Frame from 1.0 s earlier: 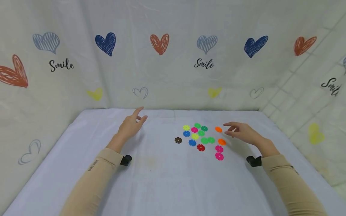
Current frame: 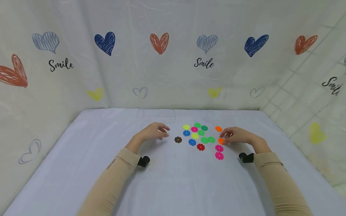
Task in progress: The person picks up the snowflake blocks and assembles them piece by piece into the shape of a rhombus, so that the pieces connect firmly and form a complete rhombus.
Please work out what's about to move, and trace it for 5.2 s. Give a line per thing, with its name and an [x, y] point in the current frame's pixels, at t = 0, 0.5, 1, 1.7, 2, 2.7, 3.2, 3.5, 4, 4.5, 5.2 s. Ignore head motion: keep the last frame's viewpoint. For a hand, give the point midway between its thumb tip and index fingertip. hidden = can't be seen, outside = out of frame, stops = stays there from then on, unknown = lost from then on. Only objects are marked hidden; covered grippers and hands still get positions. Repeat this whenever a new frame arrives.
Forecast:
brown snowflake block: [178, 140] [178, 140] [179, 139] [179, 139] [178, 138] [168, 132] [161, 127] [157, 126] [161, 132] [164, 137] [166, 138]
orange snowflake block: [221, 141] [221, 140] [221, 141] [221, 141] [222, 140] [219, 133] [211, 124] [203, 123] [189, 128] [176, 133] [174, 135]
left hand: [173, 133] [180, 137] [183, 140] [183, 141] [183, 140] [173, 133] [165, 127] [162, 126] [164, 133] [169, 136] [171, 136]
right hand: [227, 141] [226, 141] [225, 142] [225, 142] [226, 141] [222, 132] [215, 124] [208, 123] [194, 130] [182, 134] [181, 135]

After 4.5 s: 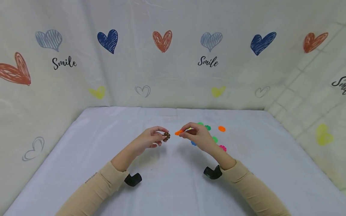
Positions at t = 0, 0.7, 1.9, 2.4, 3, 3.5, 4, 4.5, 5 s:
brown snowflake block: [167, 136] [169, 137] [170, 141] [170, 141] [168, 140] [160, 131] [156, 129] [156, 131] [151, 133]
orange snowflake block: [179, 133] [176, 135] [177, 136] [177, 138] [175, 138] [166, 128] [162, 126] [161, 128] [156, 131]
left hand: [171, 136] [174, 136] [176, 139] [176, 140] [174, 138] [166, 130] [162, 128] [161, 130] [157, 132]
right hand: [185, 134] [184, 135] [184, 137] [182, 139] [187, 133] [199, 135] [206, 144] [208, 148] [208, 147]

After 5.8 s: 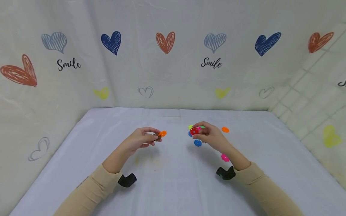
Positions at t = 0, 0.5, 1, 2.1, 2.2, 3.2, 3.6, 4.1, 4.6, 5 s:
brown snowflake block: [158, 137] [160, 138] [164, 141] [165, 143] [164, 143] [167, 144] [168, 143] [165, 142] [162, 142] [162, 142]
orange snowflake block: [163, 134] [166, 135] [169, 138] [170, 139] [170, 139] [173, 141] [174, 140] [170, 138] [168, 138] [167, 138]
red snowflake block: [194, 131] [183, 131] [179, 134] [178, 137] [177, 138] [178, 141] [179, 139] [176, 137] [173, 136] [173, 136]
left hand: [164, 136] [167, 136] [171, 138] [173, 139] [173, 139] [176, 142] [177, 141] [174, 140] [171, 139] [170, 139]
right hand: [198, 132] [187, 131] [182, 134] [181, 138] [180, 138] [182, 140] [182, 138] [190, 135] [209, 137] [215, 141]

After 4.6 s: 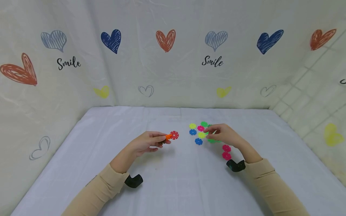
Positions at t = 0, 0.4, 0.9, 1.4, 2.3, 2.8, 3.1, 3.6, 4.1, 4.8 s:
brown snowflake block: [163, 141] [163, 141] [163, 142] [163, 142] [165, 145] [166, 147] [167, 147] [167, 144] [164, 144] [167, 147]
orange snowflake block: [169, 137] [168, 137] [168, 138] [168, 138] [170, 140] [172, 143] [173, 144] [172, 142] [171, 143] [171, 146]
red snowflake block: [174, 135] [174, 135] [174, 136] [174, 136] [176, 139] [177, 142] [178, 142] [178, 141] [177, 141] [176, 144]
green snowflake block: [211, 141] [211, 141] [211, 140] [210, 141] [191, 137] [187, 140] [186, 141] [185, 141] [183, 138] [183, 140]
left hand: [172, 139] [171, 138] [171, 139] [171, 139] [174, 142] [175, 144] [176, 144] [177, 141] [183, 142] [184, 146]
right hand: [210, 136] [216, 140] [216, 140] [216, 139] [199, 137] [195, 141] [195, 141] [193, 141] [190, 140] [190, 142]

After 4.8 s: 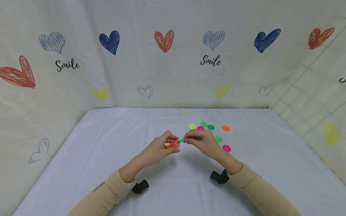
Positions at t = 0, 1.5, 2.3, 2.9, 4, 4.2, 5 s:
orange snowflake block: [170, 146] [163, 138] [163, 143] [168, 145] stops
red snowflake block: [175, 144] [167, 137] [168, 138] [172, 141] [174, 142] stops
green snowflake block: [182, 140] [169, 130] [170, 131] [175, 133] [177, 136] stops
blue snowflake block: hidden [198, 142] [199, 141] [194, 132] [181, 130] stops
left hand: [183, 146] [175, 135] [176, 131] [180, 133] [182, 136] stops
right hand: [189, 142] [202, 141] [204, 142] [200, 129] [187, 128] stops

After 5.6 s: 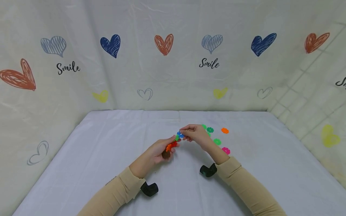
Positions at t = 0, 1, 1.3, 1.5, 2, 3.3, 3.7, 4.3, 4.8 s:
yellow snowflake block: [201, 139] [201, 139] [201, 139] [201, 139] [200, 139] [201, 138] [197, 133] [190, 130] [185, 132]
left hand: [182, 139] [182, 138] [180, 137] [180, 137] [178, 137] [180, 135] [180, 134] stops
right hand: [185, 132] [191, 127] [201, 129] [204, 132] [206, 139] [207, 137] [203, 133] [196, 131] [192, 132]

